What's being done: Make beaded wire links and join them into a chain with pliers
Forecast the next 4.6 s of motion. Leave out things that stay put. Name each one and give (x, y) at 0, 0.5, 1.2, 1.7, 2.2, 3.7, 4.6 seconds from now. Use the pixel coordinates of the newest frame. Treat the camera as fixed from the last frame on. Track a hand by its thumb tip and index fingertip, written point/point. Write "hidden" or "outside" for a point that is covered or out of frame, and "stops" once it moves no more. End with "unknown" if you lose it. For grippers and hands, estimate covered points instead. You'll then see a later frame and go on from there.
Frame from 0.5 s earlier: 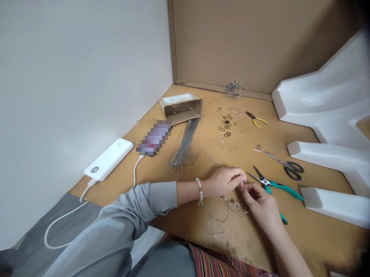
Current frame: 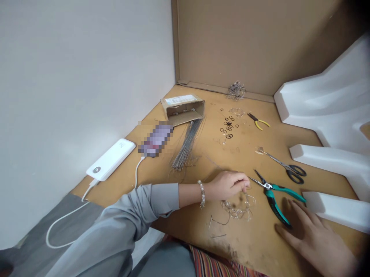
beaded wire chain: (239, 205) (239, 207) (242, 213) (244, 219) stops
green-handled needle-nose pliers: (274, 192) (275, 195) (275, 199) (306, 223) (290, 226) (287, 229) (285, 232)
left hand: (248, 183)/(248, 189) (247, 182)/(246, 189) (249, 184)/(247, 192) (251, 192)/(249, 199) (253, 196)/(250, 204) stops

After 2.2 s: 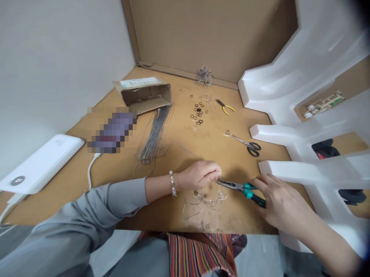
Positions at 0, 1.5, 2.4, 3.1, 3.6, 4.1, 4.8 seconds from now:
beaded wire chain: (211, 195) (210, 195) (210, 195) (211, 187) (208, 184) (211, 183) (211, 190)
green-handled needle-nose pliers: (247, 190) (246, 193) (245, 195) (238, 173) (241, 169) stops
left hand: (219, 172)/(217, 179) (218, 171)/(217, 178) (219, 172)/(217, 179) (220, 172)/(218, 174) (217, 166)/(215, 170) (208, 168)/(201, 160) (206, 177)/(207, 173)
right hand: (259, 197)/(250, 187) (260, 202)/(249, 194) (257, 203)/(250, 200) (238, 178)/(244, 171) (223, 168)/(220, 159) (219, 164)/(218, 164) (215, 172)/(216, 175)

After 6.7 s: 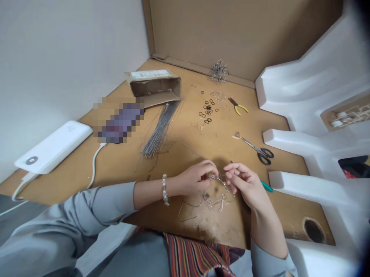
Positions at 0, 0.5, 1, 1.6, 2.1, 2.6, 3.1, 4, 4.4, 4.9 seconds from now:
beaded wire chain: (216, 193) (211, 194) (212, 186) (213, 183) (213, 184) (211, 182) (212, 182) (213, 181) (209, 161) (212, 164)
green-handled needle-nose pliers: (264, 185) (264, 185) (242, 183) (246, 187) (238, 189) (233, 187) (231, 190) (229, 190) (270, 178) (230, 181)
left hand: (208, 181)/(218, 179) (218, 174)/(219, 177) (216, 165)/(215, 168) (223, 157)/(222, 159) (222, 156)/(222, 160) (222, 154)/(222, 157) (222, 154)/(220, 157) (221, 152)/(219, 156) (217, 139)/(216, 141) (218, 142)/(216, 146)
right hand: (227, 174)/(225, 170) (225, 175)/(221, 169) (248, 199)/(248, 175) (250, 204)/(242, 187) (240, 205)/(236, 186) (233, 201)/(231, 182) (229, 202)/(231, 186) (228, 199)/(229, 192) (265, 191)/(268, 180) (234, 194)/(230, 183)

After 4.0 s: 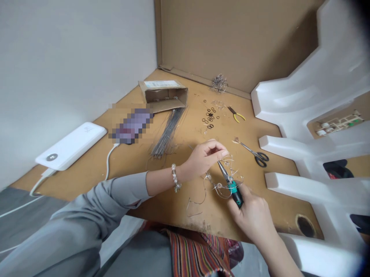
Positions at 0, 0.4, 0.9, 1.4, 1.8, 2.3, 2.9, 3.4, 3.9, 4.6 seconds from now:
beaded wire chain: (221, 176) (217, 160) (220, 162) (221, 162) (222, 161) (223, 159) (223, 164) (220, 177) (219, 182) (218, 185)
green-handled needle-nose pliers: (232, 186) (266, 175) (233, 178) (234, 177) (236, 179) (242, 184) (246, 183) (251, 179) (250, 181) (252, 186)
left hand: (227, 152)/(225, 155) (224, 141)/(222, 143) (224, 143)/(223, 147) (225, 143)/(224, 147) (225, 147)/(224, 151) (222, 139)/(219, 142) (225, 144)/(222, 148) (226, 150)/(225, 153) (229, 156)/(227, 159) (232, 164)/(229, 167)
right hand: (232, 194)/(232, 189) (263, 186)/(265, 177) (237, 189)/(232, 181) (237, 189)/(231, 182) (239, 189)/(236, 182) (245, 194)/(246, 182) (248, 192)/(253, 177) (255, 188)/(262, 174) (260, 190)/(264, 180) (272, 199)/(274, 199)

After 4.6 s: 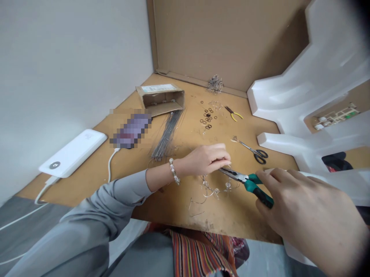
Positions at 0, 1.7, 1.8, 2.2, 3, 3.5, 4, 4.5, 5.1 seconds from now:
beaded wire chain: (217, 183) (222, 173) (221, 175) (223, 177) (222, 179) (213, 166) (213, 165) (212, 172) (214, 175)
green-handled needle-nose pliers: (250, 182) hidden (262, 181) (250, 177) (251, 179) (260, 173) (239, 168) (236, 168) (250, 166)
left hand: (229, 162)/(227, 165) (225, 152)/(222, 156) (226, 154)/(223, 157) (228, 160)/(226, 161) (229, 164)/(227, 167) (222, 151)/(219, 154) (218, 147)/(215, 150) (215, 157)/(215, 159) (210, 160)/(200, 162)

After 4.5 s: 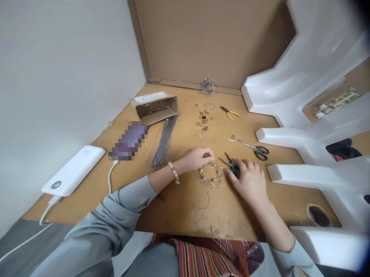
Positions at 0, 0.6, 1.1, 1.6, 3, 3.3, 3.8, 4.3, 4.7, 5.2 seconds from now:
beaded wire chain: (212, 175) (214, 177) (213, 175) (210, 175) (211, 175) (211, 176) (212, 179) (213, 183) (214, 182) (212, 179)
green-handled needle-nose pliers: (234, 168) (247, 165) stops
left hand: (213, 159)/(213, 160) (208, 163)/(199, 165) (210, 159)/(207, 163) (205, 161)/(195, 165) (199, 170)/(204, 168) (204, 171)/(212, 164) (205, 174)/(209, 166) (207, 190)/(210, 169) (211, 182)/(208, 170) unknown
right hand: (230, 168)/(236, 161) (218, 163)/(215, 163) (218, 165)/(214, 158) (217, 166)/(213, 164) (215, 165)/(212, 167) (215, 166)/(211, 167) (213, 169)/(210, 169) (216, 169)/(212, 170) (216, 168)/(211, 170) (223, 164)/(215, 161)

